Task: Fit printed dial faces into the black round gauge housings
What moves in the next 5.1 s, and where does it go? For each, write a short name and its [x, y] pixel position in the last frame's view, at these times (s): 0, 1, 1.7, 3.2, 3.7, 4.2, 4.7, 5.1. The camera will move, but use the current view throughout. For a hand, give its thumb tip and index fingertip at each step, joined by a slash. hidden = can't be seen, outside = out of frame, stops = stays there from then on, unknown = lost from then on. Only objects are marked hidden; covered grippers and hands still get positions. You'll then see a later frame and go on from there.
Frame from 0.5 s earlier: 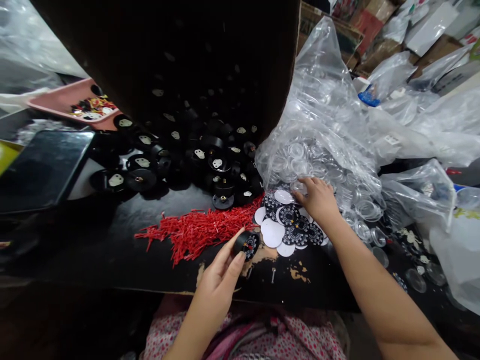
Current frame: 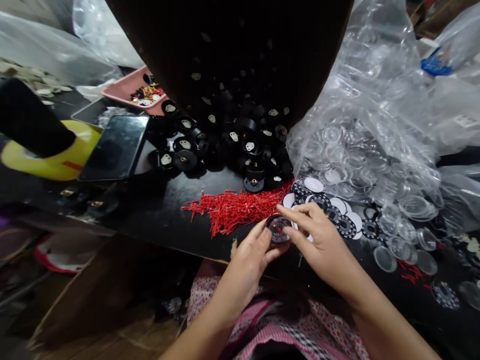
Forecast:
black round gauge housing: [279, 229] [280, 243] [281, 247] hidden hidden hidden hidden hidden
black round gauge housing: hidden hidden hidden [212, 204] [254, 240] [265, 239] [270, 233] [276, 236]
black printed dial face: hidden hidden hidden hidden [304, 218] [305, 217] [284, 238] [281, 238]
clear round plastic cover: [280, 229] [280, 247] [282, 252] hidden hidden hidden hidden hidden
left hand: [272, 225]/[282, 215] [284, 247]/[285, 226] [288, 255]/[287, 227] [197, 205]/[203, 192] [245, 233]/[255, 221] [255, 231]/[267, 225] [261, 232]/[269, 219] [273, 242]/[275, 224]
right hand: [292, 227]/[280, 208] [285, 212]/[285, 235] [284, 214]/[285, 239] [250, 243]/[247, 217] [294, 235]/[290, 212] [307, 224]/[298, 211] [287, 231]/[286, 233] [282, 228]/[291, 233]

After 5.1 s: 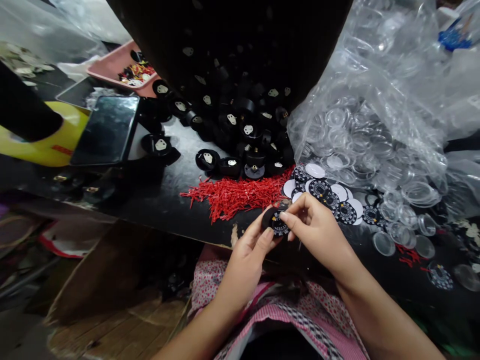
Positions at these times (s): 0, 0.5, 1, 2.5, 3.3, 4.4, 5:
black round gauge housing: [275, 221] [269, 230] [253, 224] [247, 214] [267, 223] hidden [281, 213]
black printed dial face: [280, 223] [272, 235] [255, 225] [248, 214] hidden hidden [282, 214]
clear round plastic cover: hidden hidden hidden hidden hidden [336, 164] [285, 211]
small red gauge needle: hidden hidden hidden [271, 216] hidden hidden [282, 214]
left hand: [271, 227]/[273, 210] [275, 236]/[276, 220] [254, 225]/[252, 216] [250, 216]/[249, 199] [270, 231]/[270, 215] unknown
right hand: [280, 213]/[290, 218] [284, 230]/[285, 226] [281, 201]/[285, 206] [277, 219]/[281, 226] [278, 229]/[285, 243] [330, 167]/[330, 160] [302, 204]/[290, 188]

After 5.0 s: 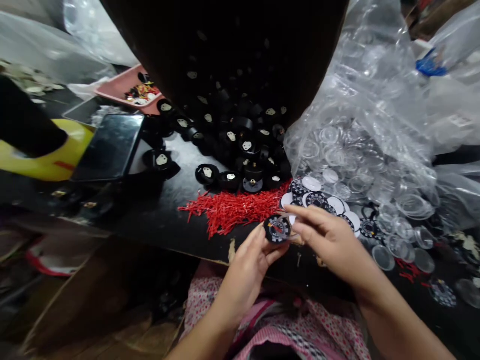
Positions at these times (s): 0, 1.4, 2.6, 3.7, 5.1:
black round gauge housing: [207, 175] [200, 179] [270, 234] [269, 251] [263, 225]
black printed dial face: hidden hidden [276, 240] [271, 255] [264, 224]
left hand: [262, 227]/[276, 220] [205, 181]/[195, 171] [266, 236]/[269, 220] [273, 257]/[276, 237] [261, 227]/[256, 209]
right hand: [298, 219]/[286, 203] [287, 243]/[285, 240] [282, 231]/[279, 230] [283, 253]/[271, 239] [273, 233]/[274, 241]

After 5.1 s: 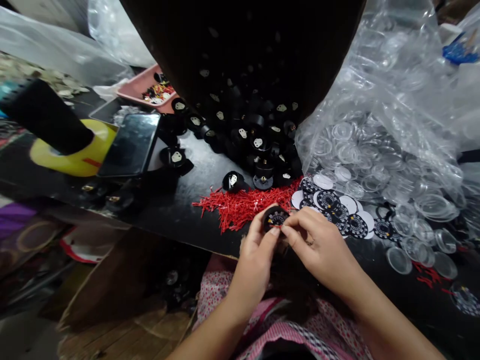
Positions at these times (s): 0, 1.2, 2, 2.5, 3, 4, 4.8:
black round gauge housing: [275, 220] [277, 224] [281, 222] [290, 235] [271, 250] hidden hidden
black round gauge housing: [233, 182] [233, 182] [233, 182] [233, 182] [233, 182] [251, 227] [277, 230]
black printed dial face: [276, 219] hidden [283, 224] [293, 240] [272, 253] hidden hidden
black printed dial face: hidden hidden hidden hidden hidden [322, 220] [308, 224]
clear round plastic cover: hidden hidden [341, 183] [294, 240] [272, 253] hidden hidden
left hand: [272, 222]/[268, 205] [275, 230]/[277, 214] [273, 220]/[279, 212] [292, 235]/[292, 215] [266, 259]/[269, 234] [237, 216]/[248, 211] [263, 217]/[280, 214]
right hand: [285, 229]/[285, 237] [285, 227]/[283, 232] [323, 185]/[319, 182] [295, 212]/[296, 224] [274, 218]/[280, 239] [312, 221]/[310, 202] [319, 218]/[312, 220]

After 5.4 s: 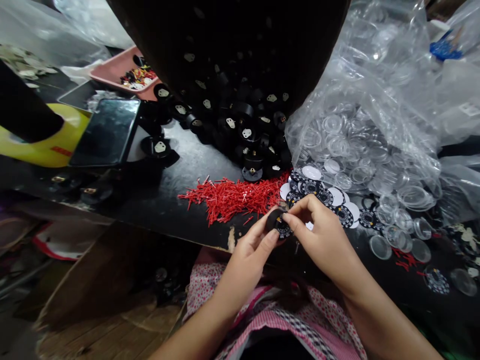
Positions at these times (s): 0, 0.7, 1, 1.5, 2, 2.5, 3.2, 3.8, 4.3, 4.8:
black round gauge housing: [278, 223] [214, 235] [230, 228] [253, 215] [255, 222] [259, 215] [273, 221] [267, 214] [267, 223] [243, 248]
black printed dial face: [283, 227] [216, 236] [231, 228] [254, 215] hidden hidden [276, 223] [268, 214] hidden hidden
clear round plastic cover: hidden hidden hidden hidden hidden hidden [334, 166] [269, 214] hidden hidden
small red gauge needle: hidden hidden [249, 219] [256, 220] hidden hidden [276, 223] hidden hidden hidden
left hand: [277, 229]/[279, 210] [215, 235]/[217, 225] [226, 230]/[232, 216] [254, 219]/[254, 208] [258, 229]/[258, 216] [259, 224]/[259, 202] [263, 220]/[267, 206] [262, 208]/[275, 204] [279, 232]/[279, 211] [254, 259]/[258, 225]
right hand: [286, 214]/[291, 217] [249, 220]/[252, 218] [252, 221]/[256, 226] [262, 220]/[263, 229] [266, 227]/[271, 242] [269, 218]/[266, 219] [332, 167]/[335, 165] [278, 226]/[267, 214] [276, 199]/[275, 222] [229, 226]/[251, 242]

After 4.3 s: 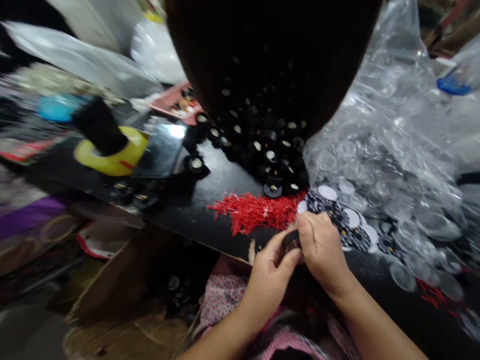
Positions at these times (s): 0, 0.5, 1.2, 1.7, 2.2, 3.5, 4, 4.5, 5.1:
black round gauge housing: [292, 242] [270, 266] hidden hidden hidden hidden hidden hidden hidden
black round gauge housing: hidden hidden hidden hidden hidden [243, 195] [240, 190] [257, 217] [310, 248]
left hand: [303, 251]/[303, 231] [284, 273]/[286, 243] [206, 182]/[203, 164] [217, 163]/[213, 150] [216, 162]/[206, 147] [249, 203]/[238, 189] [241, 190]/[235, 183] [255, 215]/[251, 209] [310, 241]/[308, 233]
right hand: [302, 220]/[299, 241] [266, 241]/[279, 257] [258, 235]/[258, 238] [290, 102]/[295, 100] unknown

